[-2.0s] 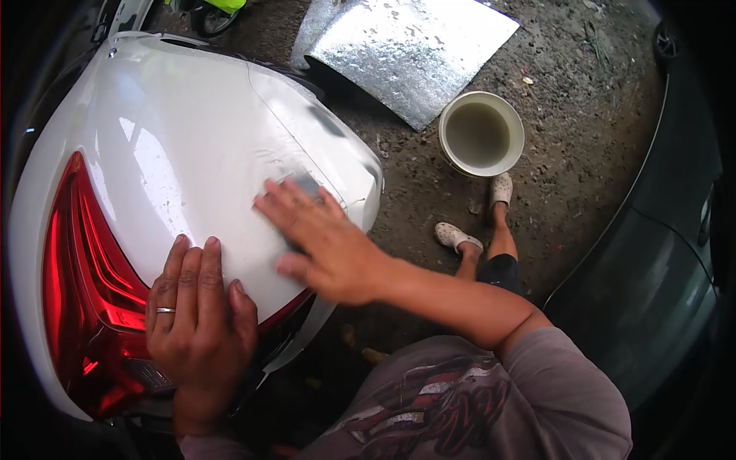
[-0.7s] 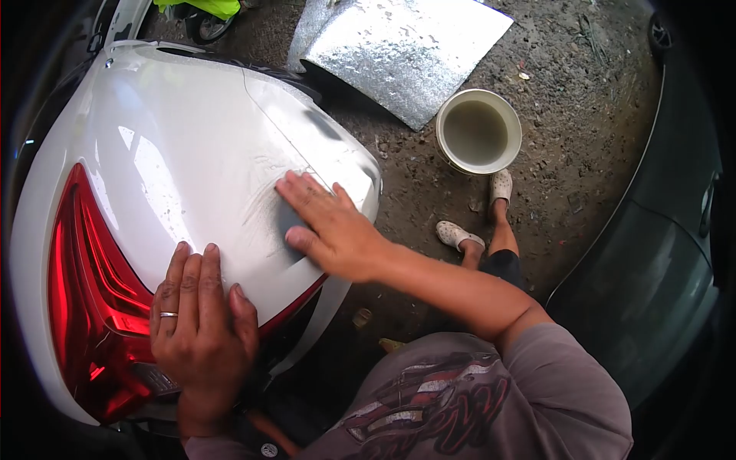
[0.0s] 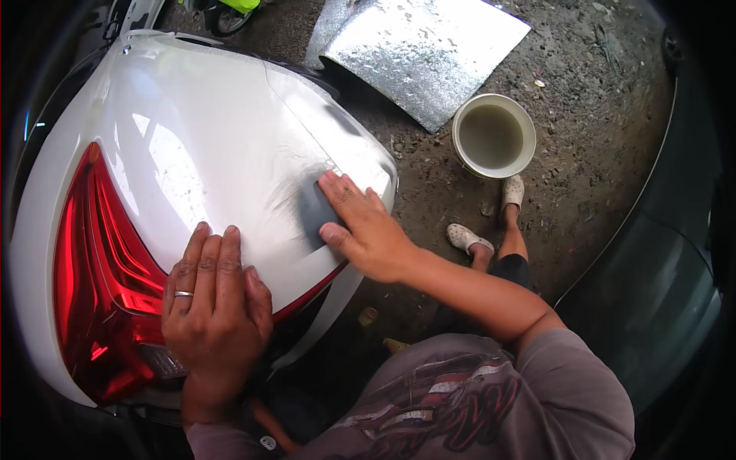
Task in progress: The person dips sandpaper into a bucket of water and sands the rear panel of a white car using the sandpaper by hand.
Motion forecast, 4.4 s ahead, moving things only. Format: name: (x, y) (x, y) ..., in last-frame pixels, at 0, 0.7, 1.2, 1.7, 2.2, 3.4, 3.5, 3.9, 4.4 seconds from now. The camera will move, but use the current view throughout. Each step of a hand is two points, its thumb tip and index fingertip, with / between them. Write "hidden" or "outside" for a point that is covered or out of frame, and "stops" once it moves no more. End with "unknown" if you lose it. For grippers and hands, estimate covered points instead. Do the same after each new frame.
dark folded sandpaper: hidden hidden hidden hidden hidden hidden (266, 189) (284, 190) hidden
left hand: (237, 271)/(227, 231) (235, 268)/(222, 218) (236, 269)/(221, 222) (74, 167)/(74, 119) (114, 142)/(115, 105) (130, 147)/(133, 106) (133, 156)/(136, 115) (134, 162)/(137, 121) (131, 158)/(138, 113)
right hand: (313, 241)/(316, 179) (303, 248)/(301, 182) (271, 239)/(256, 177) (267, 226)/(258, 168) (259, 281)/(225, 210) unknown

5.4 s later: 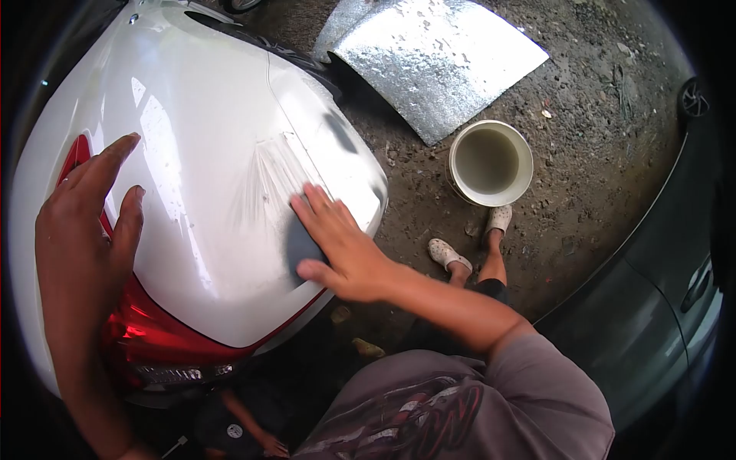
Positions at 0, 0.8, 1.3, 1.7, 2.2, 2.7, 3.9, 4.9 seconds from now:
dark folded sandpaper: hidden (267, 207) (235, 247) (216, 235) (224, 242) (232, 249) hidden (311, 271)
left hand: (117, 189)/(118, 140) (118, 185)/(118, 136) (123, 202)/(126, 149) (121, 198)/(123, 146) (113, 188)/(112, 136) (124, 198)/(125, 149) (132, 190)/(133, 135) (252, 188)/(228, 137)
right hand: (301, 272)/(301, 198) (255, 255)/(262, 173) (250, 338)/(230, 225) (227, 306)/(205, 209) (204, 233)/(202, 157) (263, 342)/(220, 258) (282, 276)/(274, 201) (332, 294)/(305, 254)

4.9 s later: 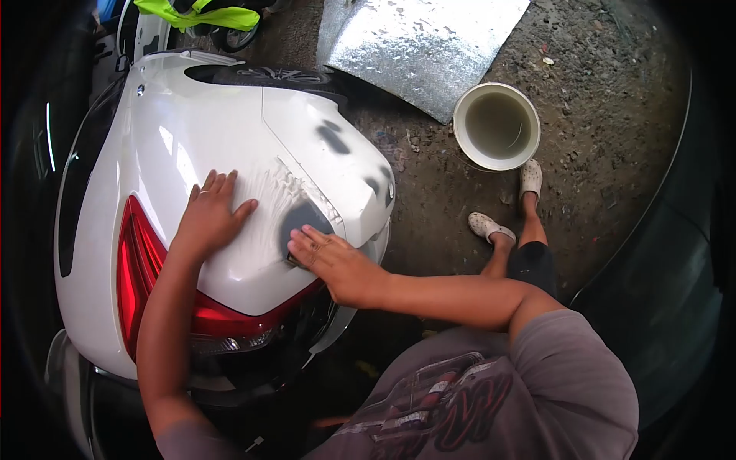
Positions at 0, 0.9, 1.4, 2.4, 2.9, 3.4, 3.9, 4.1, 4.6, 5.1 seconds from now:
dark folded sandpaper: (301, 255) (342, 263) (318, 267) (313, 268) (311, 269) (269, 278) (331, 259) (285, 276) (328, 258) (293, 278)
left hand: (249, 204)/(229, 174) (239, 287)/(222, 248) (192, 276)/(182, 240) (191, 276)/(184, 239) (195, 278)/(188, 243) (195, 275)/(186, 242) (197, 279)/(188, 244) (193, 271)/(184, 239) stops
right hand: (324, 272)/(292, 242) (354, 274)/(333, 243) (311, 283)/(305, 252) unknown

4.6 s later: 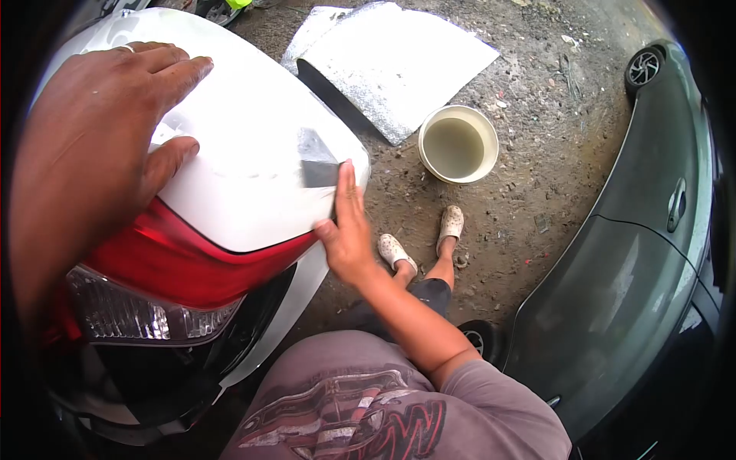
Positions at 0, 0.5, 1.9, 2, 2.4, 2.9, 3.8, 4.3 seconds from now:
dark folded sandpaper: (339, 198) (312, 193) (308, 195) (338, 199) (342, 195) (306, 199) (338, 195) hidden
left hand: (146, 138)/(183, 62) (141, 136)/(188, 56) (133, 124)/(177, 65) (135, 121)/(179, 58) (138, 128)/(176, 62) (136, 128)/(176, 61) (135, 124)/(179, 58) (148, 125)/(192, 57)
right hand: (310, 227)/(347, 163) (273, 284)/(314, 176) (266, 276)/(310, 165) (298, 245)/(341, 166) (307, 233)/(349, 163) (270, 293)/(306, 172) (301, 241)/(341, 162) unknown

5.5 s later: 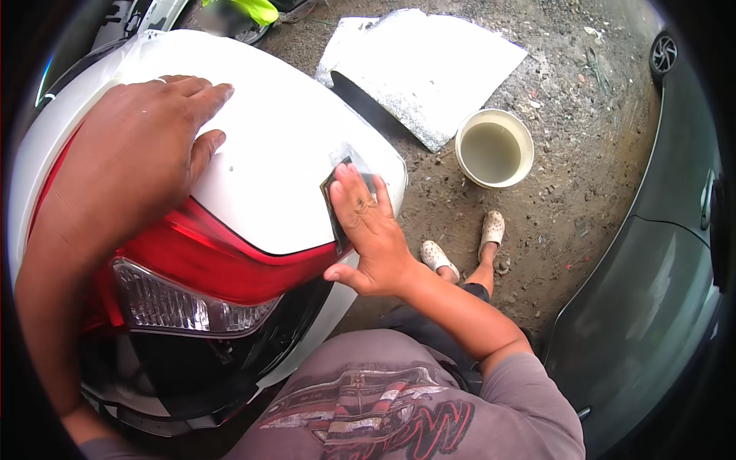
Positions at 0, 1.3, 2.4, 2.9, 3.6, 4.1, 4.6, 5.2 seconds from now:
dark folded sandpaper: hidden (339, 167) (330, 163) (337, 180) (359, 168) (365, 170) (362, 169) (360, 174)
left hand: (196, 131)/(212, 86) (287, 244)/(264, 114) (280, 306)/(253, 170) (282, 285)/(266, 149) (293, 258)/(285, 138) (294, 251)/(288, 136) (290, 255)/(292, 139) (285, 256)/(294, 140)

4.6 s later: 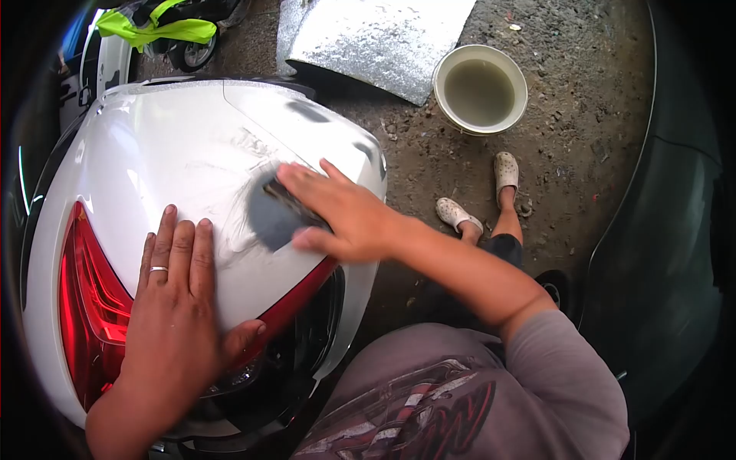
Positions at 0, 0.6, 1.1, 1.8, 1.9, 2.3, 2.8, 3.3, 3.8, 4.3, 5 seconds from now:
dark folded sandpaper: (294, 201) (288, 215) (298, 218) (301, 223) (280, 182) (272, 181) (309, 222) (280, 173) (249, 251) (286, 176) (251, 227)
right hand: (294, 249)/(287, 171) (288, 277)/(282, 178) (291, 263)/(299, 177) (296, 281)/(302, 192) (277, 229)/(289, 159) (276, 225)/(268, 153) (311, 271)/(293, 183) (272, 232)/(279, 159) (261, 328)/(238, 210) (271, 210)/(284, 151) (258, 305)/(239, 194)

